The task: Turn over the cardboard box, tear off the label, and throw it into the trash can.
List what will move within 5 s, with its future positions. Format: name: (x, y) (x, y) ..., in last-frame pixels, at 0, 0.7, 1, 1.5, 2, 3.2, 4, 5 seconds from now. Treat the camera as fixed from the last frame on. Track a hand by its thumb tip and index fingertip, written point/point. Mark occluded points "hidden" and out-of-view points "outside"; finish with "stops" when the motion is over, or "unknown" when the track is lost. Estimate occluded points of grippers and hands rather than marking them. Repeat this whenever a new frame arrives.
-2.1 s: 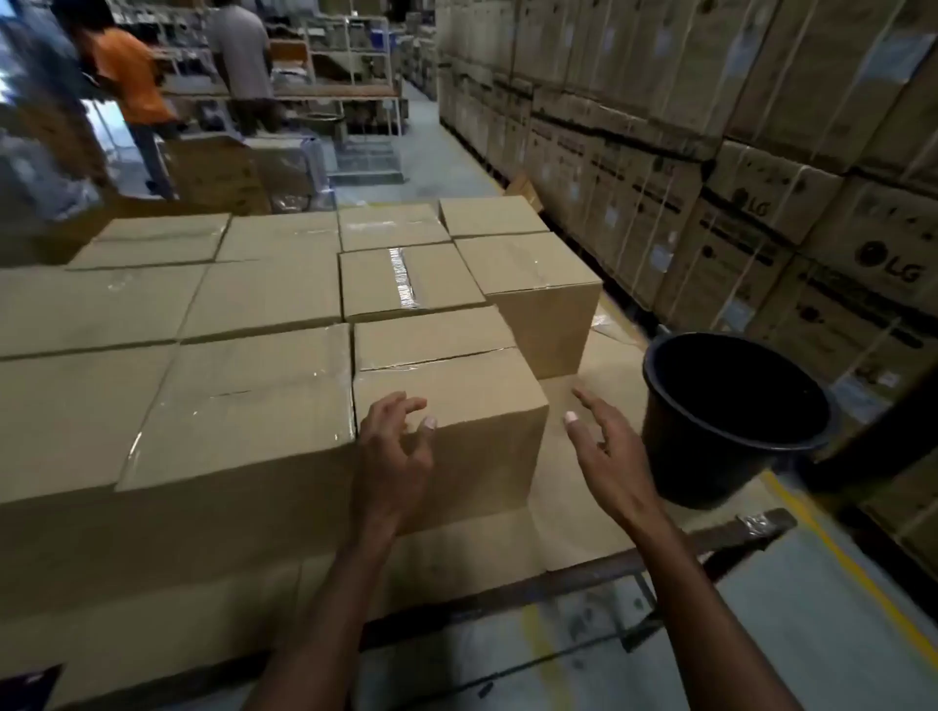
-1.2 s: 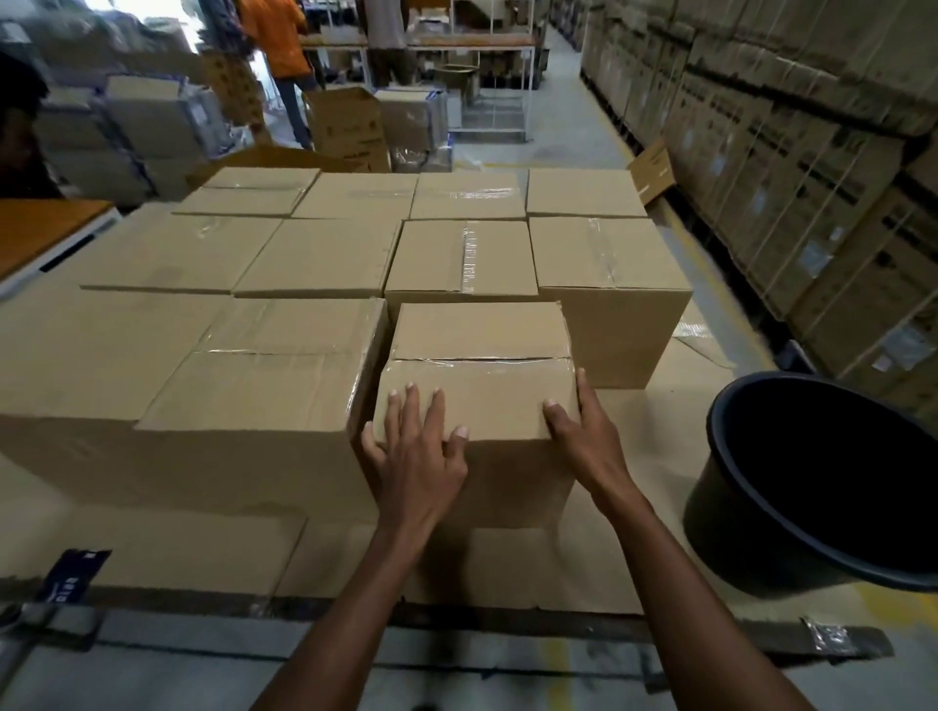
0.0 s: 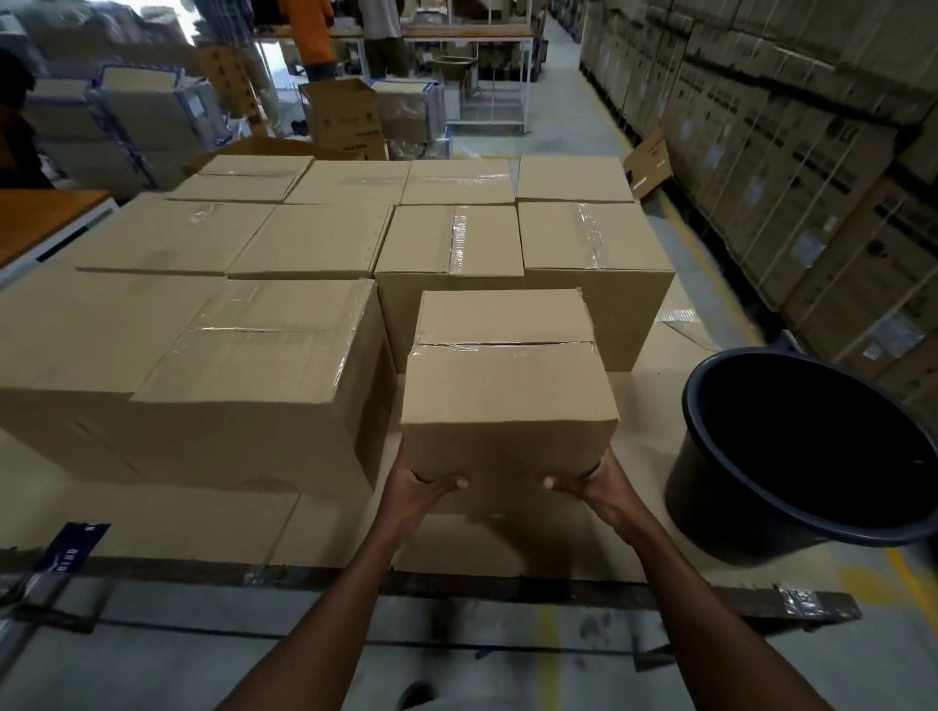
brown cardboard box: (506, 403) (505, 401) (507, 421) (511, 417) (513, 419) (525, 428) (525, 430) (530, 435)
white label with clear tape: hidden hidden hidden hidden hidden (516, 508) (516, 480) (520, 380)
left hand: (469, 483)/(433, 439) (450, 374)/(422, 405) (459, 361)/(424, 391) (397, 384)/(430, 397) (467, 497)/(433, 459) (426, 391)/(448, 410) (469, 483)/(442, 444) (461, 390)/(445, 390)
right hand: (541, 482)/(569, 426) (571, 370)/(583, 374) (561, 357)/(571, 379) (642, 377)/(592, 387) (556, 483)/(583, 445) (632, 375)/(589, 384) (577, 463)/(600, 432) (587, 380)/(589, 389)

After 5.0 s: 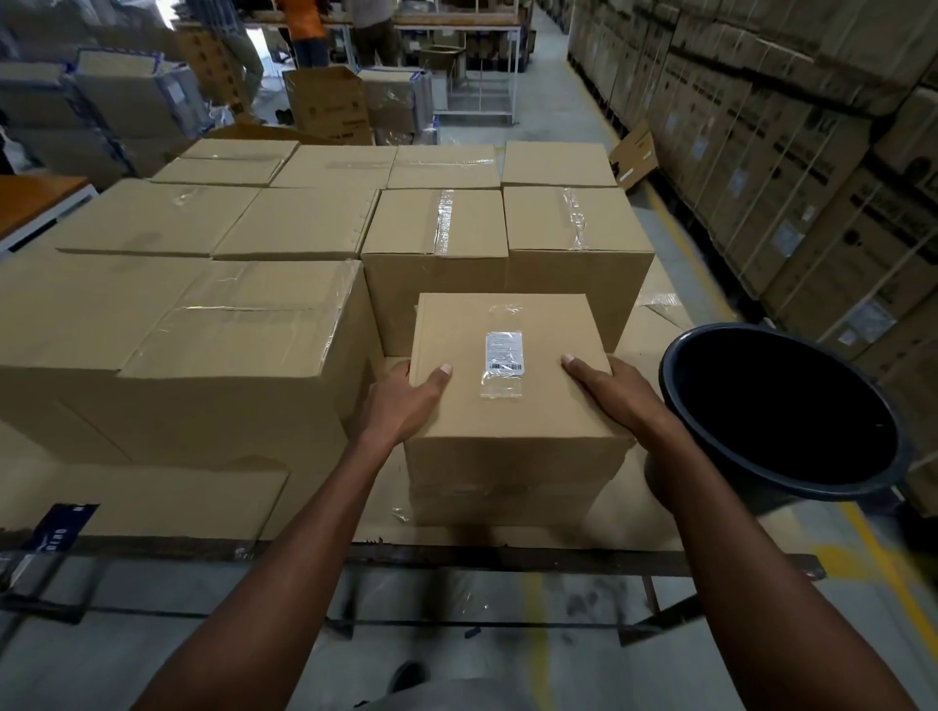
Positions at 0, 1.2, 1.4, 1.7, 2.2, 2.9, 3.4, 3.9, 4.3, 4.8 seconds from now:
white label with clear tape: (504, 353) (501, 351) (501, 350) (498, 349) (509, 306) (517, 260) (531, 230) (696, 225) (797, 315) (785, 378)
left hand: (446, 363)/(431, 365) (460, 362)/(447, 326) (460, 362)/(447, 326) (459, 362)/(448, 326) (462, 362)/(448, 325) (465, 361)/(449, 326) (463, 362)/(448, 324) (456, 365)/(446, 331) stops
right hand: (568, 352)/(570, 362) (503, 397)/(498, 386) (501, 392)/(499, 388) (506, 368)/(502, 369) (521, 255)/(523, 259) (533, 200)/(532, 206) (554, 163)/(557, 171) (761, 151)/(763, 157) (853, 263)/(857, 263) (827, 341)/(816, 337)

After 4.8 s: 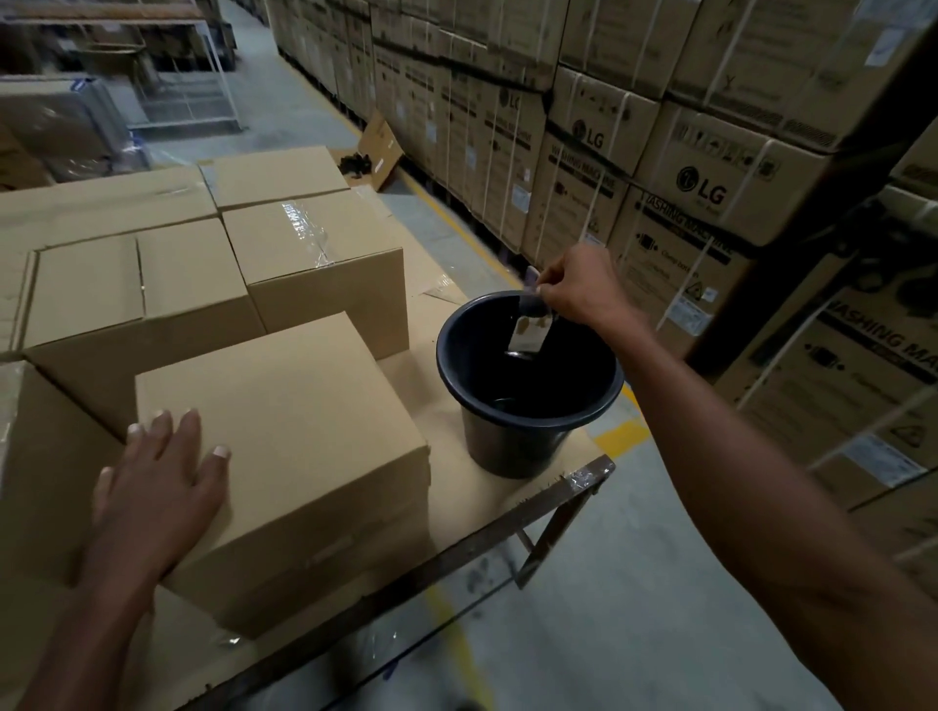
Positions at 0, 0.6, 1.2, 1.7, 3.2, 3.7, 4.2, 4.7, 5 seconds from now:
brown cardboard box: (290, 466) (290, 466) (290, 466) (303, 470) (321, 424) stops
cardboard box with a torn corrugated flap: (37, 469) (37, 469) (37, 469) (37, 469) (37, 469) (37, 469) (37, 469) outside outside
left hand: (214, 447)/(190, 414) (220, 449)/(192, 413) (191, 471)/(140, 440) (202, 486)/(121, 468) (201, 439)/(131, 411) outside outside outside outside
right hand: (545, 295)/(537, 294) (505, 303)/(511, 308) (376, 364)/(375, 347) (343, 409)/(378, 359) (326, 359)/(352, 317) (43, 495)/(107, 425) outside outside outside/(12, 476)

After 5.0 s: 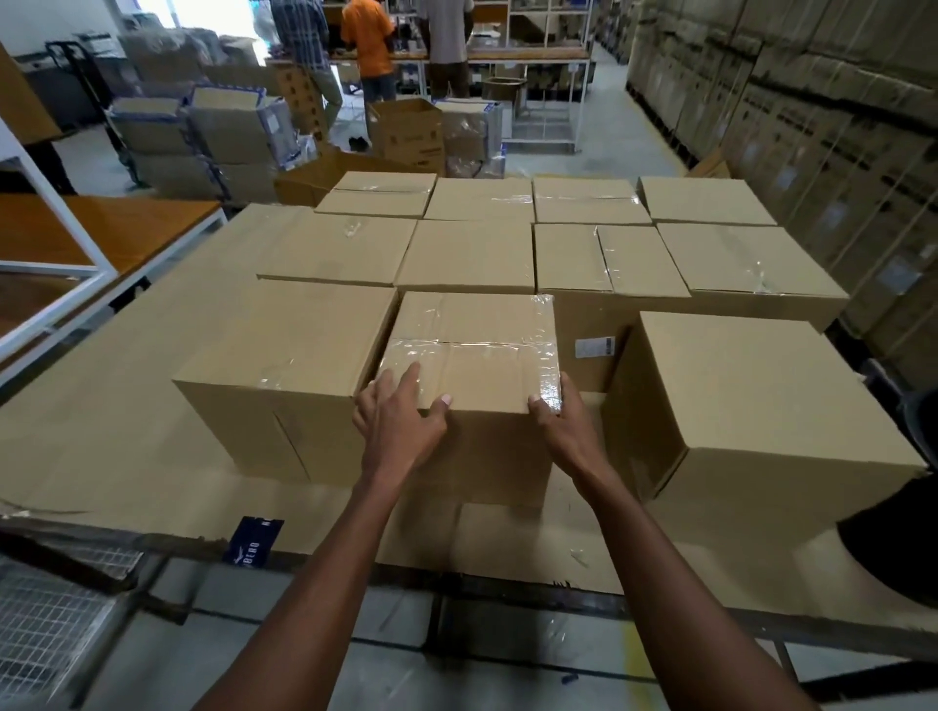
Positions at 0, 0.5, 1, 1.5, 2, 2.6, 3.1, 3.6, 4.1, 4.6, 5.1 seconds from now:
cardboard box with a torn corrugated flap: (469, 393) (512, 403) (520, 407) (519, 415) (515, 432) (516, 432) (521, 404) (515, 424) (514, 421) (518, 407) (516, 420)
blue and white barcode label: hidden hidden hidden hidden hidden hidden hidden (504, 501) (505, 494) (520, 403) (519, 373)
left hand: (443, 396)/(415, 361) (444, 395)/(427, 366) (469, 440)/(436, 417) (456, 406)/(444, 401) (449, 383)/(442, 380) (460, 511)/(439, 464) (443, 406)/(429, 386) (443, 395)/(449, 388) (461, 491)/(437, 453) (454, 408)/(434, 395) (454, 392)/(443, 384)
right hand: (533, 392)/(552, 370) (584, 401)/(595, 377) (562, 452)/(597, 419) (577, 406)/(607, 393) (582, 389)/(598, 378) (554, 507)/(598, 462) (604, 400)/(607, 390) (578, 397)/(597, 380) (560, 478)/(591, 442) (576, 414)/(614, 385) (575, 386)/(594, 383)

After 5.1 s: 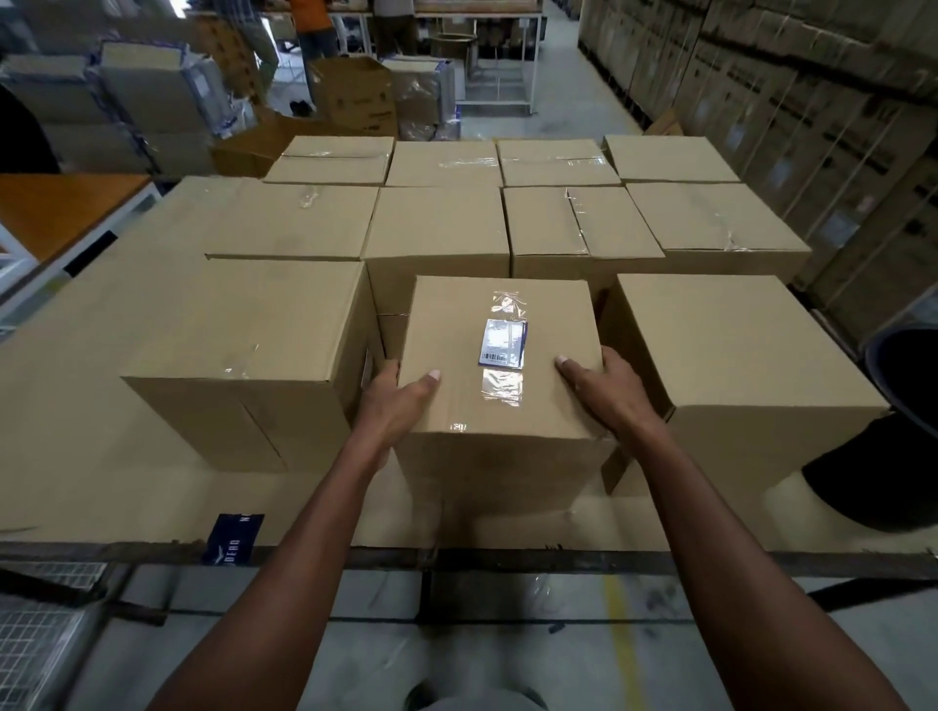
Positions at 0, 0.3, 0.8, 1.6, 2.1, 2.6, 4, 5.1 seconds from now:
blue and white barcode label: (504, 344) (502, 349) (502, 350) (500, 350) (498, 349) (507, 291) (936, 303) outside
left hand: (438, 368)/(424, 361) (434, 373)/(423, 364) (440, 374)/(426, 365) (439, 373)/(405, 349) (438, 375)/(407, 344) (438, 375)/(405, 344) (504, 377)/(482, 359) (804, 419)/(774, 373)
right hand: (561, 354)/(578, 349) (558, 357)/(576, 357) (507, 387)/(506, 364) (502, 392)/(495, 390) (518, 353)/(509, 349) (529, 227)/(518, 235) outside outside

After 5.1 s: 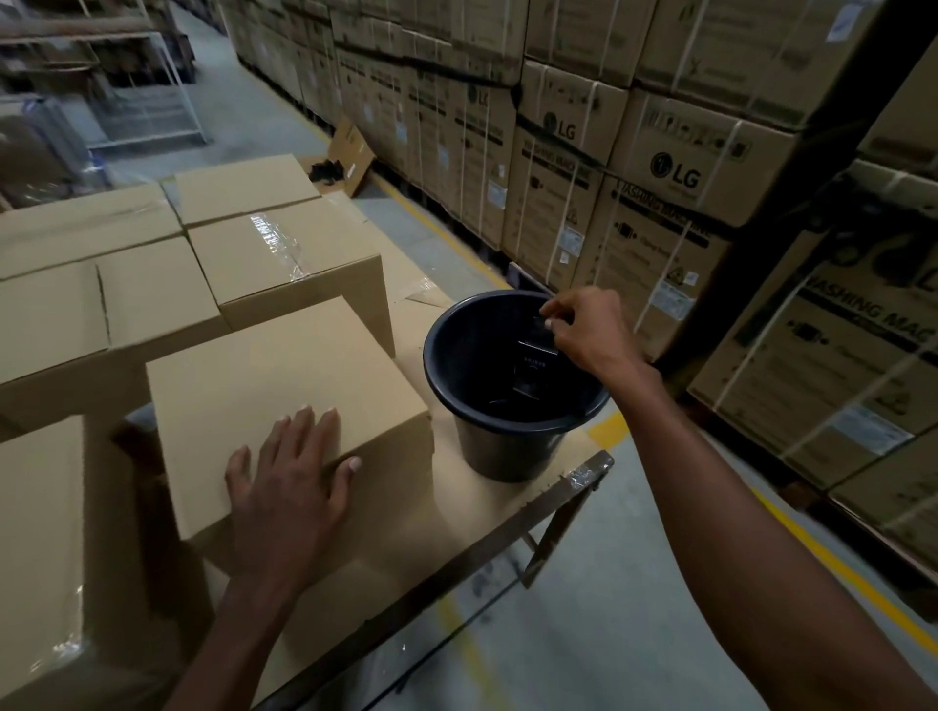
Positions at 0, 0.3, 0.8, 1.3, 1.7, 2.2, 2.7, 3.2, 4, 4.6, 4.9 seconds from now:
cardboard box with a torn corrugated flap: (66, 564) (66, 564) (66, 564) (66, 564) (66, 564) (42, 606) (81, 554) (79, 560) (7, 579) stops
blue and white barcode label: (533, 367) (543, 395) hidden hidden hidden hidden hidden hidden hidden hidden hidden
left hand: (351, 465)/(326, 419) (355, 457)/(328, 416) (355, 449)/(328, 408) outside outside outside outside outside outside outside outside
right hand: (553, 322)/(546, 313) (555, 344)/(537, 314) (502, 320)/(499, 306) (223, 454)/(209, 433) outside outside outside outside/(12, 574) outside outside outside

